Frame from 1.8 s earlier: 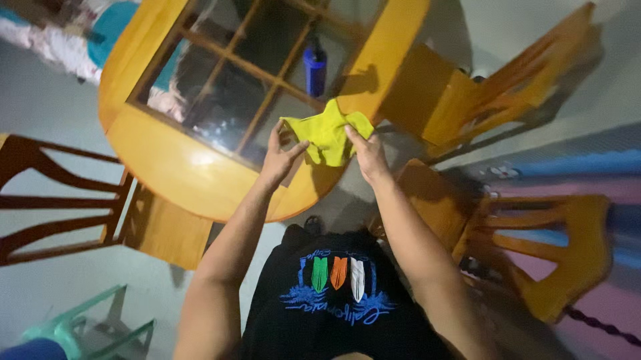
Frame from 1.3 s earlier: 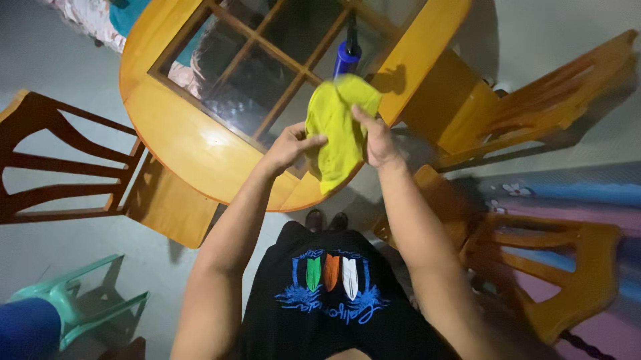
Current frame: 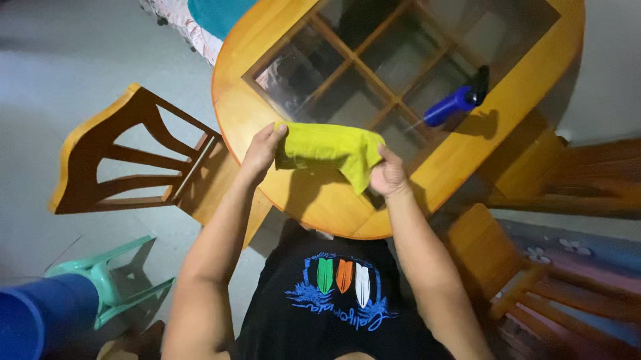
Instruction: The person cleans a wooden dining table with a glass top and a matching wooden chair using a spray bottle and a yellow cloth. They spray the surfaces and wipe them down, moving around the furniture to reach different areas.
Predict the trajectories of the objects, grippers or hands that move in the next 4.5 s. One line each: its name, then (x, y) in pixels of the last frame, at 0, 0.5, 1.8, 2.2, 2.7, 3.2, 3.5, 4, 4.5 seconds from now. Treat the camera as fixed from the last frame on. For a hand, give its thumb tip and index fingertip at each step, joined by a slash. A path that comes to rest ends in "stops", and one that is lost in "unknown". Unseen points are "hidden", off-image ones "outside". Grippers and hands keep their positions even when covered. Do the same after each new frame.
yellow cloth: (329, 150) (287, 128) (259, 133) (264, 136) (278, 151) (253, 103) (249, 111) (249, 94) (273, 100)
blue spray bottle: (455, 104) (455, 104) (455, 104) (445, 86) (434, 96) (321, 159) (320, 159) (310, 133) (352, 107)
left hand: (285, 127)/(291, 133) (246, 116)/(246, 117) (280, 130)/(274, 112) (279, 142)/(276, 121) (295, 162)/(282, 140) (260, 108)/(253, 89) (271, 122)/(252, 99) (261, 108)/(253, 87) (292, 113)/(292, 91)
right hand: (373, 151)/(357, 141) (332, 145)/(330, 117) (449, 119)/(504, 111) (454, 71)/(479, 56) (429, 89)/(438, 73) (298, 125)/(303, 122) (290, 122)/(298, 120) (293, 107)/(298, 108) (351, 90)/(358, 81)

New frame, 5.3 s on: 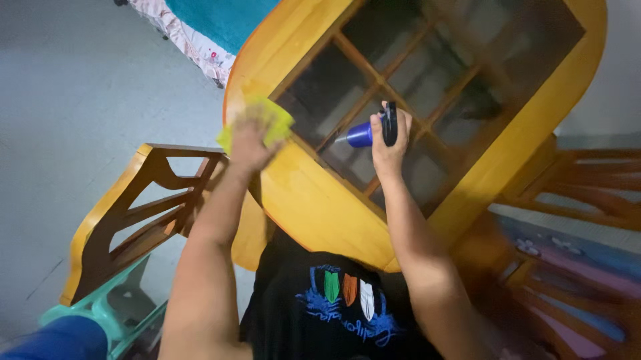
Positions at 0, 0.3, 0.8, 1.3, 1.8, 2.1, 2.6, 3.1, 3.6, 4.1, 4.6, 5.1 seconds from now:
yellow cloth: (256, 126) (284, 118) (253, 120) (284, 172) (279, 176) (255, 125) (262, 158) (282, 176) (323, 193) (308, 184) (297, 188) (275, 150)
blue spray bottle: (371, 133) (380, 130) (369, 118) stops
left hand: (285, 143)/(277, 118) (305, 124)/(300, 105) (282, 128)/(270, 103) (303, 184)/(302, 161) (291, 183)/(292, 160) (279, 130)/(268, 108) (283, 170)/(283, 148) (298, 186)/(296, 163) (343, 200)/(344, 181) (336, 185)/(317, 166) (313, 192)/(299, 177) (293, 157)/(278, 139)
right hand: (373, 118)/(385, 104) (368, 127)/(405, 103) (354, 188)/(364, 174) (350, 185)/(353, 177) (349, 187)/(351, 180) (350, 188)/(352, 180) (351, 188)/(353, 180) (350, 191)/(352, 181) (359, 185)/(357, 181) (357, 184)/(356, 179) (358, 185)/(357, 181) (351, 186)/(348, 181)

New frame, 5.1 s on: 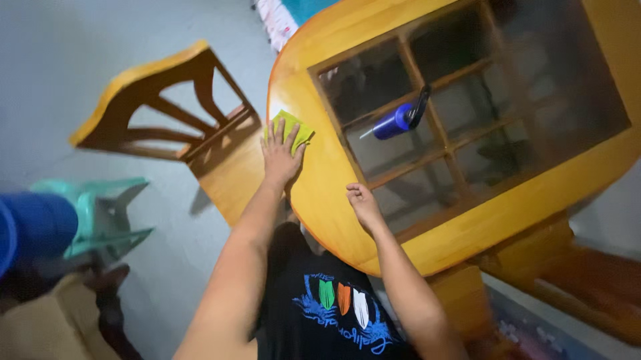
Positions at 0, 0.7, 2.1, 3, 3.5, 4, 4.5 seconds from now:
yellow cloth: (289, 133) (293, 109) (285, 78) (338, 200) (333, 176) (286, 96) (305, 137)
left hand: (304, 146)/(297, 124) (318, 126)/(314, 99) (298, 98)/(295, 72) (356, 209)/(357, 194) (339, 178)/(340, 158) (320, 122)/(313, 91) (313, 164)/(323, 146)
right hand: (349, 193)/(348, 189) (345, 188)/(347, 183) (353, 190)/(353, 184) (367, 195)/(367, 185) (375, 199)/(373, 195) (366, 203)/(365, 198) (369, 205)/(367, 204)

